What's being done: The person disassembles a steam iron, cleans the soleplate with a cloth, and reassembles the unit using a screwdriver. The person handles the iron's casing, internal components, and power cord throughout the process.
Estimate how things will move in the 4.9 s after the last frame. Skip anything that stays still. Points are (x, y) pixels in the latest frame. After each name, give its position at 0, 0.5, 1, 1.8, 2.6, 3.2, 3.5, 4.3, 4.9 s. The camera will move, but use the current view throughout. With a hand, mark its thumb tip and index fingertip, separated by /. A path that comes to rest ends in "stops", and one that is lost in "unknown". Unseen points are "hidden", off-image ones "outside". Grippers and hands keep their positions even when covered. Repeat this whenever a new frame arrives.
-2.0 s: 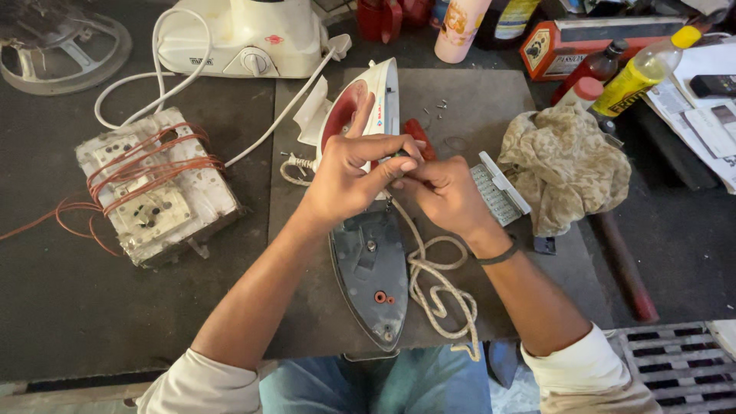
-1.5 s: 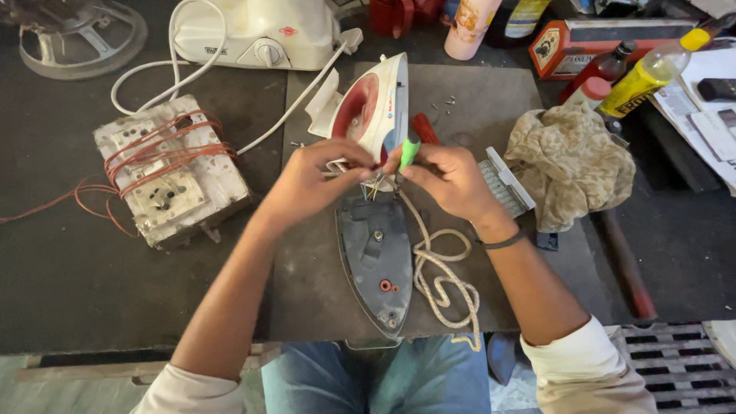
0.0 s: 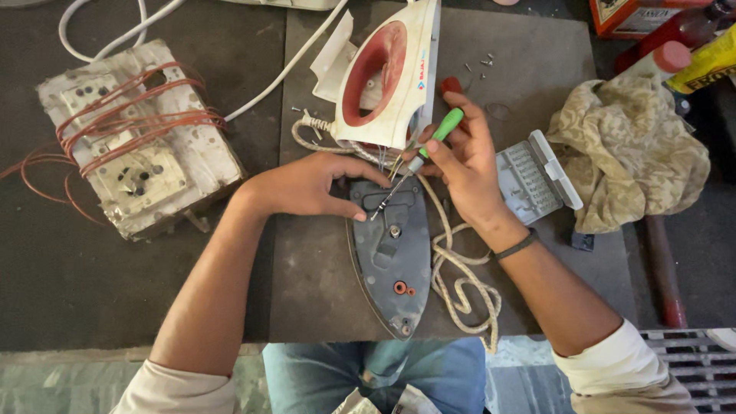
white and red iron casing: (386, 76) (386, 76) (405, 89) (441, 61) (420, 85) (419, 92) (415, 95) (409, 100) (410, 114)
green-handled screwdriver: (427, 149) (458, 149) (480, 119) (497, 113) (458, 128) stops
left hand: (362, 222)/(389, 184) (362, 149)/(366, 141) (434, 63)/(379, 66) (416, 123)/(389, 42) (369, 164)/(363, 66) (369, 170)/(367, 80) (373, 180)/(378, 102) (362, 179)/(375, 113) (364, 186)/(370, 104)
right hand: (429, 144)/(448, 97) (458, 134)/(479, 92) (456, 116)/(470, 81) (464, 116)/(486, 78) (467, 114)/(466, 79) (426, 171)/(425, 125) (429, 167)/(427, 127) (435, 186)/(424, 133) (438, 192)/(431, 148)

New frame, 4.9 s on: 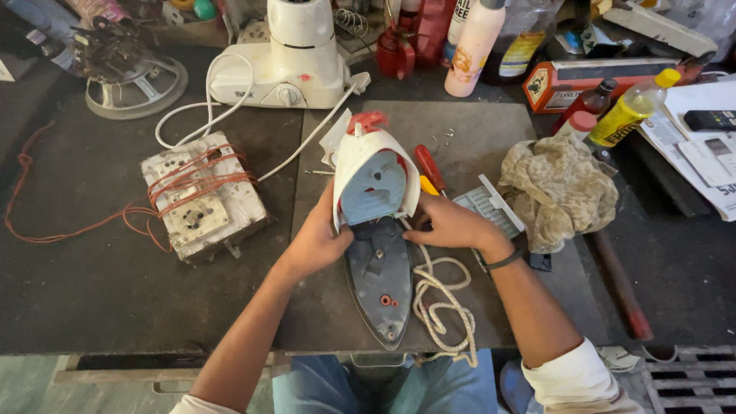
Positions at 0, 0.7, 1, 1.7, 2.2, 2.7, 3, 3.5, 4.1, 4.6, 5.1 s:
white and red iron casing: (374, 175) (323, 163) (309, 160) (314, 169) (322, 176) (328, 180) (335, 184) (366, 233) (389, 273) (386, 272) (379, 265)
braided power cord: (442, 297) (439, 284) (438, 282) (442, 281) (444, 280) (443, 280) (446, 281) (447, 287) (447, 260) stops
left hand: (345, 230)/(345, 170) (338, 192)/(334, 175) (327, 190)/(327, 173) (330, 202)/(325, 181) (335, 210)/(334, 191) (339, 214)/(338, 196) (341, 221)/(339, 203) (353, 226)/(361, 201) (379, 281)/(381, 248) (364, 272)/(381, 232) (352, 293)/(377, 226)
right hand: (409, 238)/(402, 204) (399, 222)/(404, 220) (398, 214)/(403, 222) (410, 203)/(409, 202) (410, 212)/(401, 182) (403, 223)/(395, 223) (400, 232)/(394, 227) (408, 232)/(392, 216) (411, 236)/(396, 206) (398, 214)/(394, 202) (392, 214)/(391, 191)

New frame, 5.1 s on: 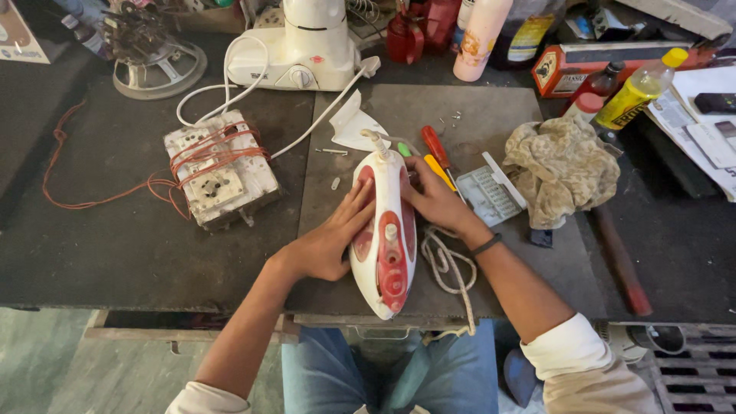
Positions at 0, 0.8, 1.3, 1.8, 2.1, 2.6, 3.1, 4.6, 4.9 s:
left hand: (357, 257)/(381, 193) (384, 307)/(370, 207) (384, 306)/(382, 224) (383, 307)/(382, 227) (386, 306)/(381, 234) (386, 309)/(380, 239) (388, 310)/(380, 234) (388, 295)/(381, 222) (389, 292)/(383, 222)
right hand: (397, 188)/(397, 166) (399, 192)/(399, 148) (412, 308)/(416, 223) (404, 304)/(414, 219) (403, 311)/(412, 224) (408, 311)/(414, 232) (408, 302)/(414, 238) (404, 297)/(406, 242) (406, 295)/(409, 239)

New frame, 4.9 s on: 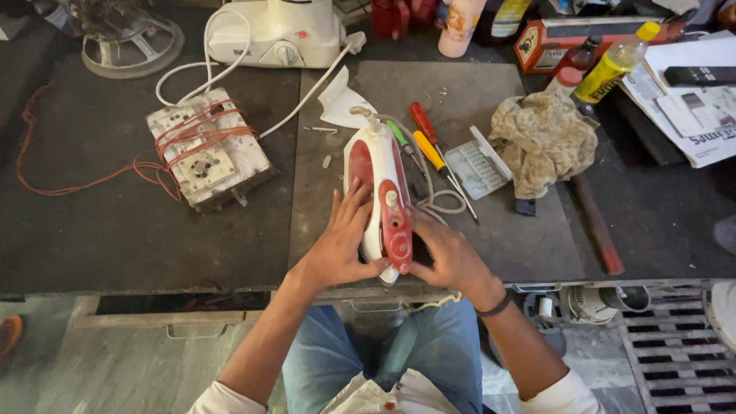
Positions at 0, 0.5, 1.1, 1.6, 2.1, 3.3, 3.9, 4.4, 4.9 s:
white and red iron casing: (377, 199) (376, 198) (376, 196) (378, 198) (374, 197) (378, 177) (372, 173) (372, 172) (379, 172)
left hand: (386, 264)/(378, 196) (387, 259)/(371, 199) (382, 270)/(411, 247) (386, 276)/(414, 251) (395, 279)/(405, 264) (386, 250)/(411, 233) (384, 232)/(404, 219) (382, 231)/(403, 216) (374, 230)/(391, 206)
right hand: (402, 266)/(405, 212) (399, 266)/(404, 212) (399, 266)/(409, 215) (400, 268)/(410, 214) (397, 283)/(404, 216) (395, 260)/(401, 199) (400, 247)/(410, 207) (396, 246)/(402, 222) (403, 242)/(408, 221)

